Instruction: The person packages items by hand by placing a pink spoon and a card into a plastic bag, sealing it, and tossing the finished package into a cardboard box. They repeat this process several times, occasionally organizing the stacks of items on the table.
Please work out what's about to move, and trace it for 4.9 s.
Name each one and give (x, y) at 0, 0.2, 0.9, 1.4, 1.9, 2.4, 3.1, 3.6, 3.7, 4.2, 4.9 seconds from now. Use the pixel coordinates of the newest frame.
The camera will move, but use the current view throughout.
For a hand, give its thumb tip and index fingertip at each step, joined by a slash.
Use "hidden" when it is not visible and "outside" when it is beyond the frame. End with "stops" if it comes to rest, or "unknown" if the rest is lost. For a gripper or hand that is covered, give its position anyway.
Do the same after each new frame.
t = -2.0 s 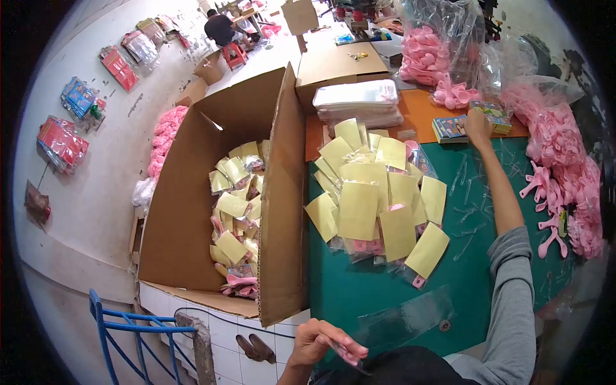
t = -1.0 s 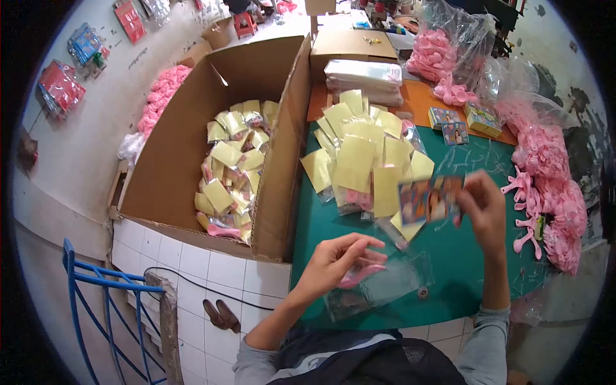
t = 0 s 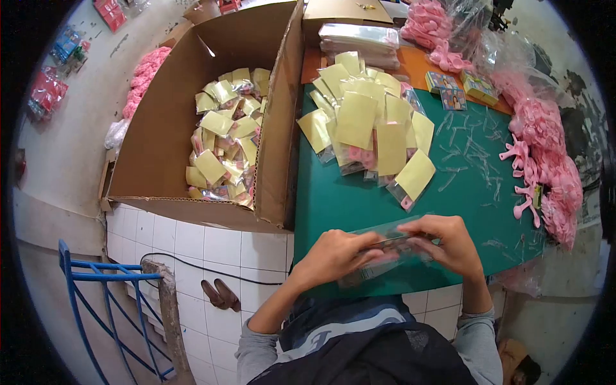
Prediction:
pink plastic spoon: (377, 258) (370, 260) (372, 247) (376, 248) (377, 256) (372, 247) (365, 236) (361, 240) (363, 240) (371, 251) (367, 256)
clear plastic bag: (387, 250) (388, 250) (389, 233) (390, 236) (382, 244) (374, 210) (351, 222) (349, 227) (351, 226) (355, 233) (349, 230)
yellow-backed picture card: (395, 243) (386, 241) (384, 225) (390, 229) (377, 238) (369, 204) (350, 208) (347, 210) (348, 208) (352, 219) (347, 223)
left hand: (381, 259)/(383, 230) (368, 245)/(372, 237) (372, 224)/(373, 220) (379, 226)/(383, 218) (375, 244)/(366, 210) (341, 237)/(316, 204) (339, 258)/(329, 230) (340, 255)/(352, 248) (341, 253)/(354, 249) (348, 270)/(347, 260) (343, 260)/(337, 249)
right hand: (411, 244)/(404, 231) (496, 228)/(490, 228) (430, 197)/(420, 188) (416, 223)/(408, 210) (400, 240)/(398, 227) (396, 227)/(399, 211) (350, 277)/(352, 267) (513, 179)/(511, 174) (491, 190)/(491, 171) (378, 255)/(380, 247) (374, 246)/(373, 234)

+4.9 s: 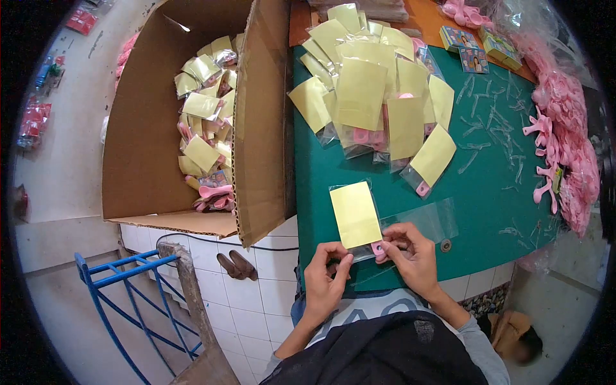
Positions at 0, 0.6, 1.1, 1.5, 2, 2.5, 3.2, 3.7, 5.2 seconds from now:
pink plastic spoon: (378, 247) (393, 112) stops
clear plastic bag: (357, 221) (386, 79) stops
yellow-backed picture card: (355, 215) (388, 71) stops
pink plastic spoon: hidden hidden (551, 136) (455, 222) (439, 225) (423, 234) (416, 231) (410, 255) (387, 238)
clear plastic bag: (419, 221) (419, 221) (414, 236) (401, 247) (403, 247) (403, 256) (398, 243) (403, 256) (394, 219)
left hand: (351, 258)/(345, 246) (411, 189)/(407, 167) (411, 222)/(411, 215) (409, 234)/(406, 223) (403, 232)/(405, 216) (408, 236)/(411, 230) (398, 229)/(407, 222) (389, 257)/(409, 248) (383, 212)/(399, 212)
right hand: (385, 245)/(384, 230) (527, 132)/(522, 123) (551, 139)/(551, 127) (483, 216)/(489, 201) (464, 214)/(473, 198) (443, 225)/(453, 205) (441, 226)/(446, 204) (519, 153)/(518, 144) (480, 71)/(472, 57)

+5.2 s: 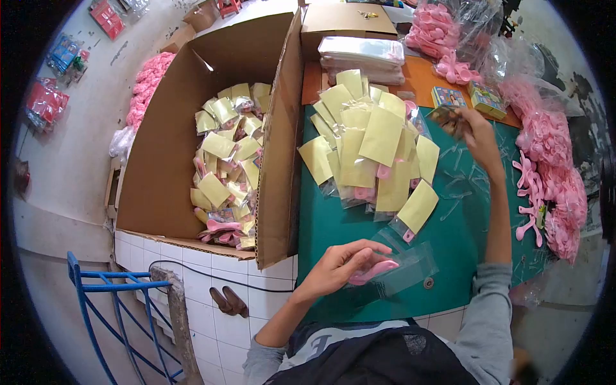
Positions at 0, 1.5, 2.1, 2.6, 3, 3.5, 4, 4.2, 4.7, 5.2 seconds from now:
pink plastic spoon: (373, 271) (395, 276) (390, 285) (372, 267) (369, 273) (370, 275) (367, 276) (369, 276) (374, 282) (373, 281)
clear plastic bag: (380, 258) (399, 273) (400, 275) (383, 265) (358, 256) (358, 258) (357, 262) (359, 262) (361, 268) (356, 259)
yellow-backed picture card: (446, 118) (403, 264) (390, 270) (371, 259) (356, 245) (356, 248) (355, 248) (356, 247) (359, 252) (354, 253)
left hand: (370, 250)/(384, 251) (398, 270)/(400, 230) (373, 278)/(371, 237) (348, 267)/(323, 229) (341, 302)/(332, 274) (347, 298)/(337, 267) (346, 297)/(356, 285) (348, 297)/(360, 291) (350, 295)/(352, 287) (356, 291)/(353, 289)
right hand: (460, 129)/(454, 117) (408, 272)/(410, 259) (407, 277)/(416, 272) (403, 283)/(400, 266) (365, 310)/(364, 297) (356, 315)/(357, 307) (514, 215)/(513, 213) (513, 233)/(517, 217) (386, 292)/(386, 283) (380, 282)/(382, 280)

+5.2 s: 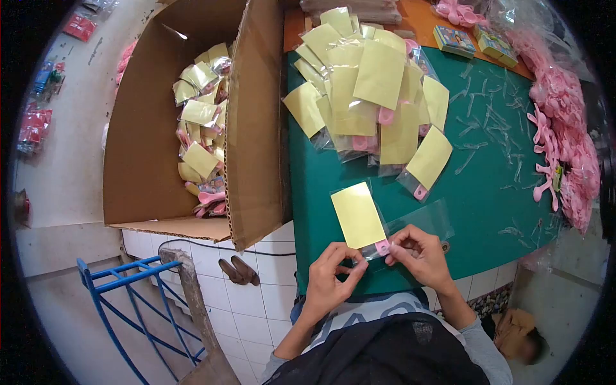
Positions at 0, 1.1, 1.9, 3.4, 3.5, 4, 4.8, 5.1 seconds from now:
pink plastic spoon: (382, 246) (392, 236) hidden (388, 173) stops
clear plastic bag: (361, 221) (376, 199) (374, 115) (378, 144) stops
yellow-backed picture card: (358, 216) (375, 191) (374, 107) (378, 137) stops
pink plastic spoon: hidden hidden hidden (514, 149) (515, 150) (444, 198) (429, 211) (426, 210)
clear plastic bag: (419, 221) (419, 221) (419, 221) (379, 231) (379, 231) (372, 243) stops
pile of packaged spoons with yellow cards: (368, 96) (368, 96) (364, 74) (362, 82) stops
left hand: (362, 262)/(359, 259) (363, 242)/(346, 202) (380, 116)/(342, 81) (384, 217)/(386, 210) (385, 217)/(386, 211) (388, 224)/(385, 221) (388, 224)/(389, 213) (388, 226)/(389, 211)
right hand: (390, 250)/(392, 247) (397, 246)/(408, 209) (370, 124)/(408, 76) (532, 144)/(529, 133) (527, 149)/(523, 138) (477, 191)/(474, 184) (463, 195)/(461, 190) (458, 196)/(457, 191)

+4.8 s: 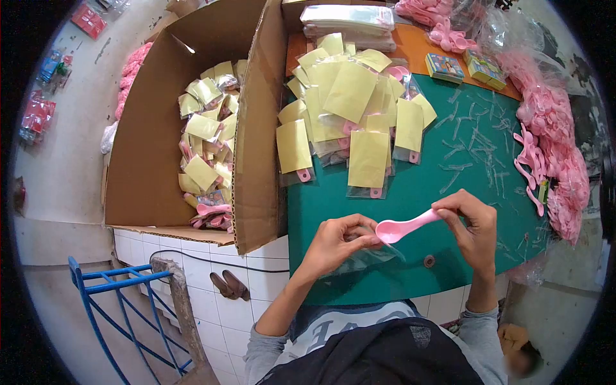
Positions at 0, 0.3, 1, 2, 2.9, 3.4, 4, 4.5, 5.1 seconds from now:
pink plastic spoon: (411, 224) (408, 224) (396, 241) (341, 257) (367, 236) (370, 228) (366, 237) (377, 253) (388, 242)
clear plastic bag: (364, 258) (363, 256) (381, 260) (360, 244) (376, 243) (377, 237) (378, 240) (385, 248) (395, 231)
yellow-backed picture card: hidden hidden (444, 66) (443, 67) (411, 219) (413, 217) (403, 222) (386, 234) (380, 229)
left hand: (375, 237)/(376, 228) (375, 239)/(376, 226) (388, 238)/(394, 229) (345, 223)/(366, 223) (364, 220)/(375, 217) (367, 215)/(377, 212) (373, 223)/(382, 214) (390, 238)/(375, 187) (344, 252)/(329, 195)
right hand: (442, 210)/(441, 205) (438, 211)/(437, 206) (412, 217)/(424, 199) (453, 57)/(461, 57) (438, 207)/(437, 194) (441, 208)/(436, 197) (430, 218)/(427, 206) (394, 241)/(394, 229) (403, 221)/(400, 210)

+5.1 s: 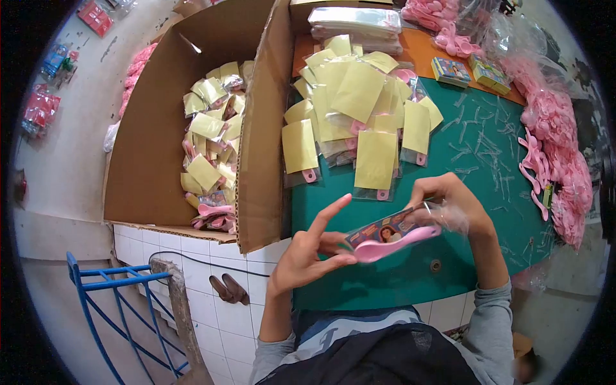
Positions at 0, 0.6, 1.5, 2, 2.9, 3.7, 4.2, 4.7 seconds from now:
pink plastic spoon: (397, 244) (362, 255) (366, 269) (367, 265) (356, 272) (360, 272) (360, 272) (382, 259)
clear plastic bag: (404, 232) (345, 239) (349, 252) (352, 254) (344, 255) (342, 246) (342, 247) (370, 226)
yellow-backed picture card: (389, 229) (341, 226) (346, 242) (347, 236) (341, 240) (342, 241) (342, 241) (370, 220)
left hand: (351, 254)/(336, 195) (341, 290)/(328, 258) (347, 279)/(335, 249) (349, 278)/(354, 262) (331, 289)/(339, 282) (336, 288)/(333, 283) (334, 286)/(329, 273) (352, 272)/(339, 232)
right hand: (412, 222)/(409, 212) (369, 297)/(367, 289) (372, 318)/(372, 309) (520, 187)/(518, 172) (373, 283)/(368, 271) (368, 272)/(371, 270) (368, 268)/(368, 257) (377, 241)/(376, 220)

